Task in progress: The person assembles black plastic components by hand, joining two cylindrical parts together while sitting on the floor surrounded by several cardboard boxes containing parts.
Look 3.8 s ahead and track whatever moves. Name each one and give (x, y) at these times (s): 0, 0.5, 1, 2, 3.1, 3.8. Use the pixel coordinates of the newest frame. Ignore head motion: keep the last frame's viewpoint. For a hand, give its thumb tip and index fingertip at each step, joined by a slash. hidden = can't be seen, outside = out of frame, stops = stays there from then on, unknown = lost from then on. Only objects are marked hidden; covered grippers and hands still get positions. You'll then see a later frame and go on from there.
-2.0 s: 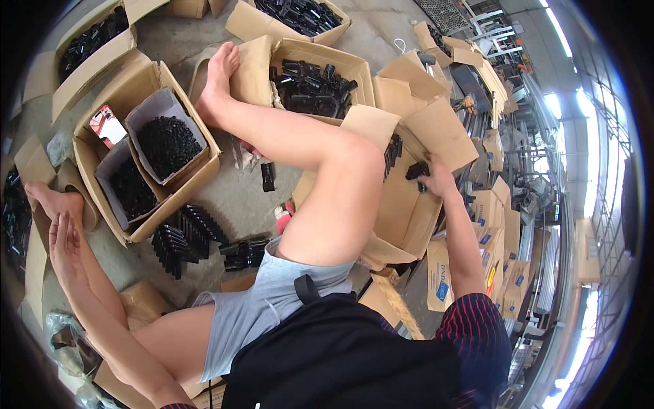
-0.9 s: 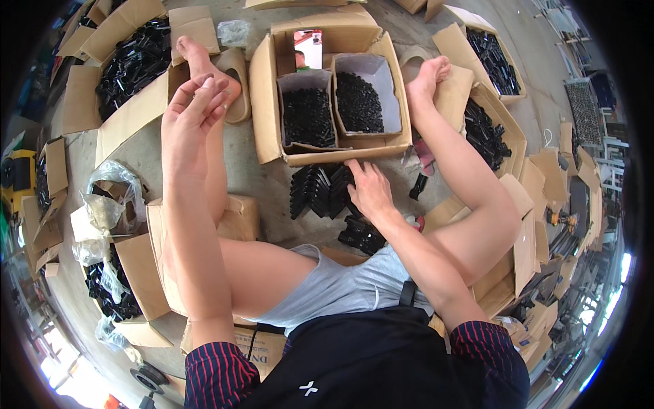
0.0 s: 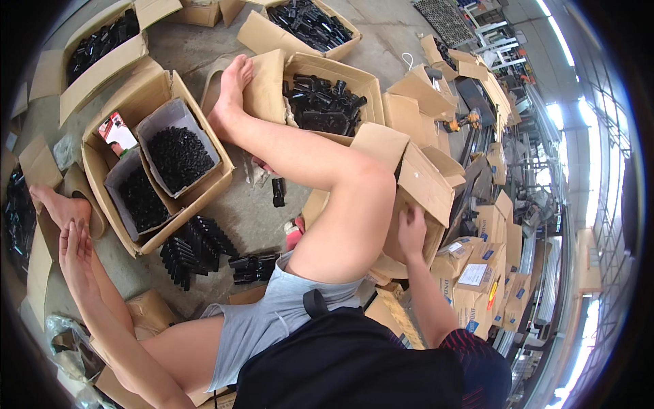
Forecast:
stack of black clamp halves: hidden hidden hidden hidden (382, 215) (367, 208)
left hand: (70, 229)/(71, 221) (71, 231)/(71, 223) (76, 224)/(75, 218) (84, 216)/(85, 211) (77, 213)/(77, 206) (66, 188)/(66, 181)
right hand: (402, 209)/(408, 207) (370, 212)/(383, 183) (378, 209)/(401, 188) (379, 210)/(391, 179) (396, 213)/(400, 204) (380, 203)/(376, 191)

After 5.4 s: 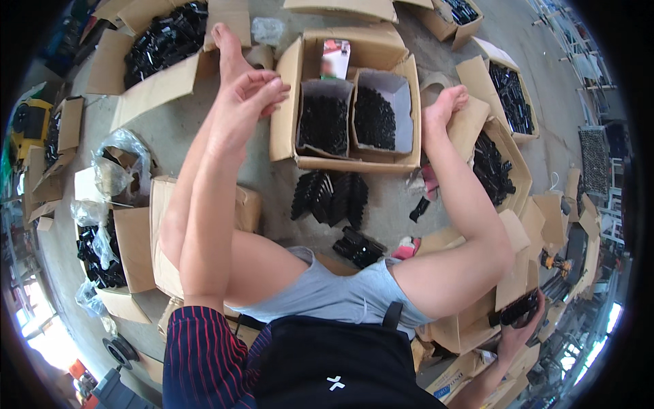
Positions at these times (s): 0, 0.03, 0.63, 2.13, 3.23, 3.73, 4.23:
stack of black clamp halves: (516, 309) (515, 306) (348, 212) stops
black T-shaped pipe joint: hidden hidden hidden (350, 239) (383, 181) (370, 174) (372, 172)
left hand: (276, 82)/(275, 79) (277, 81)/(277, 76) (246, 71)/(246, 68) (284, 89)/(283, 78) (377, 187)/(387, 179) (356, 184)/(360, 173) (360, 185)/(359, 173)
right hand: (500, 311)/(534, 288) (498, 307)/(534, 284) (358, 230)/(344, 197) (347, 236)/(348, 228) (391, 189)/(390, 159) (387, 181)/(390, 165) (387, 174)/(390, 162)

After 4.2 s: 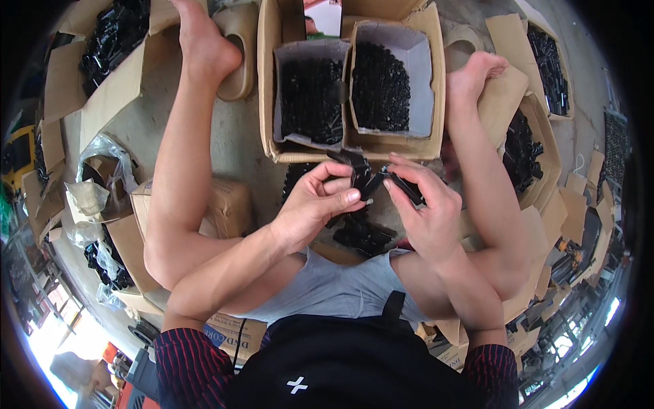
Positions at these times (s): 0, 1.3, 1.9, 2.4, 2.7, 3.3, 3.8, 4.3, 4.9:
black T-shaped pipe joint: (372, 178) (364, 189) (358, 182) (126, 99) (114, 84) (188, 136) (181, 175) (196, 137) (209, 140)
left hand: (355, 194)/(355, 173) (367, 215)/(370, 191) (365, 207)/(363, 186) (127, 103)/(141, 85) (91, 125)/(148, 61) (149, 218)/(194, 89) (191, 244)/(219, 118) (203, 215)/(230, 97) (224, 208)/(232, 114)
right hand: (391, 185)/(396, 168) (380, 194)/(384, 181) (385, 182)/(390, 156) (341, 99)/(340, 97) (336, 100)/(338, 99) (268, 144)/(264, 111) (208, 215)/(191, 241) (225, 167)/(205, 163) (236, 163)/(234, 147)

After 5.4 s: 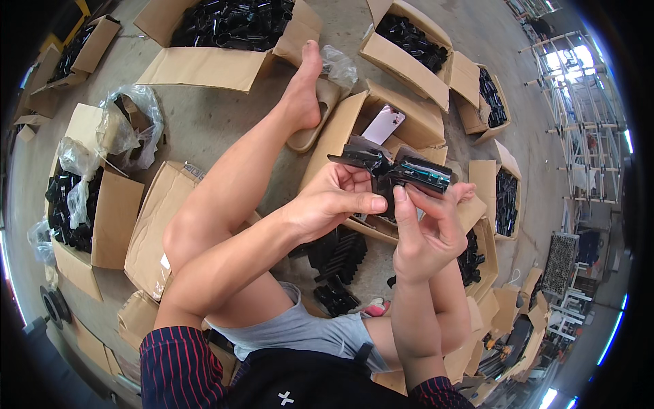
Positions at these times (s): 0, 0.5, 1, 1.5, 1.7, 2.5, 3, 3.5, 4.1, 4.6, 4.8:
black T-shaped pipe joint: (388, 173) (365, 178) (365, 180) (363, 169) (364, 169) (377, 170) (367, 167) (367, 168) (367, 170) (365, 177) (374, 181)
left hand: (382, 206)/(392, 168) (361, 199)/(357, 177) (353, 178)/(361, 177) (356, 170)/(363, 162) (357, 169)/(362, 158) (372, 188)/(363, 170) (368, 188)/(358, 170) (368, 191)/(359, 172) (367, 193)/(358, 176) (367, 197)/(358, 181) (371, 203)/(361, 185)
right hand: (395, 193)/(406, 189) (368, 187)/(367, 184) (372, 183)/(365, 180) (396, 185)/(400, 182) (394, 190)/(398, 188) (390, 185)/(393, 176) (383, 177)/(383, 171) (383, 180)/(380, 177) (383, 180)/(382, 178) (379, 187)/(379, 183) (384, 192)/(385, 184)

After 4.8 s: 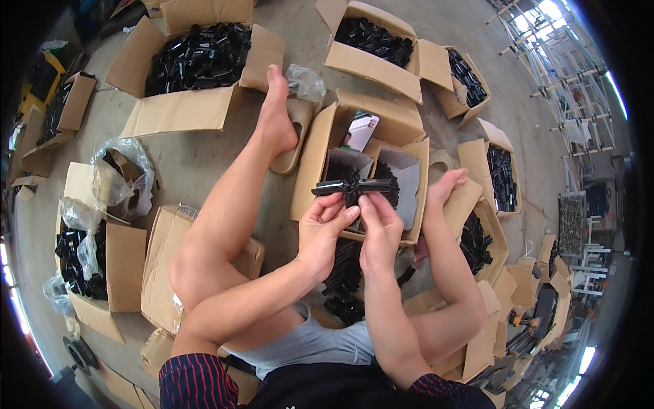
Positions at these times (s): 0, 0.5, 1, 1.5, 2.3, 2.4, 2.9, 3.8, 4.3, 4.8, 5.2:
black T-shaped pipe joint: (352, 189) (346, 192) (349, 196) (346, 198) (369, 212) (361, 210) (353, 206) (349, 209) (362, 225) (372, 236) (366, 231)
bunch of long black clamp halves: (345, 308) (345, 308) (345, 308) (345, 308) (345, 308) (345, 308) (343, 307) (384, 266) (378, 271) stops
long black clamp half: hidden hidden hidden hidden hidden hidden hidden hidden (409, 268) (380, 243) (374, 235)
left hand: (353, 211)/(340, 196) (347, 213)/(336, 197) (351, 217)/(341, 201) (356, 222)/(343, 205) (375, 230)/(375, 204) (367, 225)/(370, 199) (361, 221)/(362, 197) (361, 224)/(360, 201) (372, 243)/(376, 217) (377, 256)/(381, 223) (372, 250)/(373, 214)
right hand: (363, 198)/(364, 190) (358, 199)/(359, 192) (359, 200)/(362, 198) (365, 204)/(368, 208) (376, 265)/(389, 250) (366, 289)/(376, 274) (341, 319)/(352, 298) (370, 269)/(394, 260) (416, 266)/(409, 258) (372, 260)/(386, 236) (364, 257)/(387, 221)

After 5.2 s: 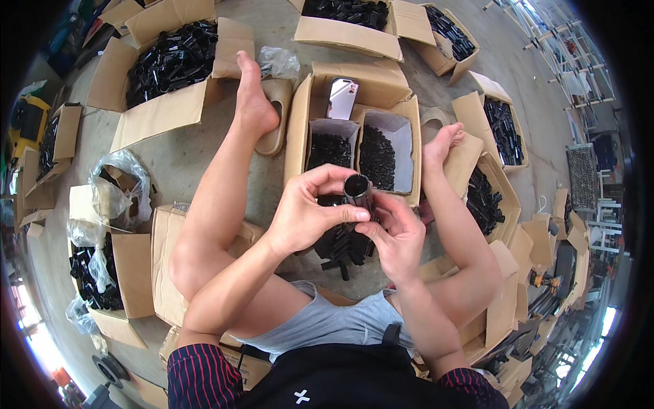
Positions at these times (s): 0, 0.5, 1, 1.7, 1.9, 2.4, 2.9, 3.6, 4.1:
black T-shaped pipe joint: (354, 196) (236, 119) (262, 119) (288, 144) (301, 156) (315, 164) (320, 165) (340, 178) (339, 185)
long black clamp half: (363, 200) (251, 113) (275, 111) (296, 144) (310, 155) (324, 162) (328, 162) (347, 178) (343, 180)
small black bolt: hidden hidden hidden (357, 143) (348, 149) (334, 159) (336, 164) hidden hidden
left hand: (361, 216)/(358, 178) (264, 131)/(244, 99) (280, 134)/(262, 103) (294, 145)/(284, 115) (303, 153)/(297, 125) (318, 165)/(316, 140) (325, 167)/(321, 145) (331, 173)/(327, 166) (332, 178)/(345, 185)
right hand: (356, 225)/(377, 184) (344, 155)/(342, 152) (344, 152)/(342, 152) (351, 151)/(354, 139) (348, 153)/(360, 140) (335, 168)/(341, 162) (339, 174)/(344, 169) (352, 183)/(349, 172) (393, 152)/(393, 149)

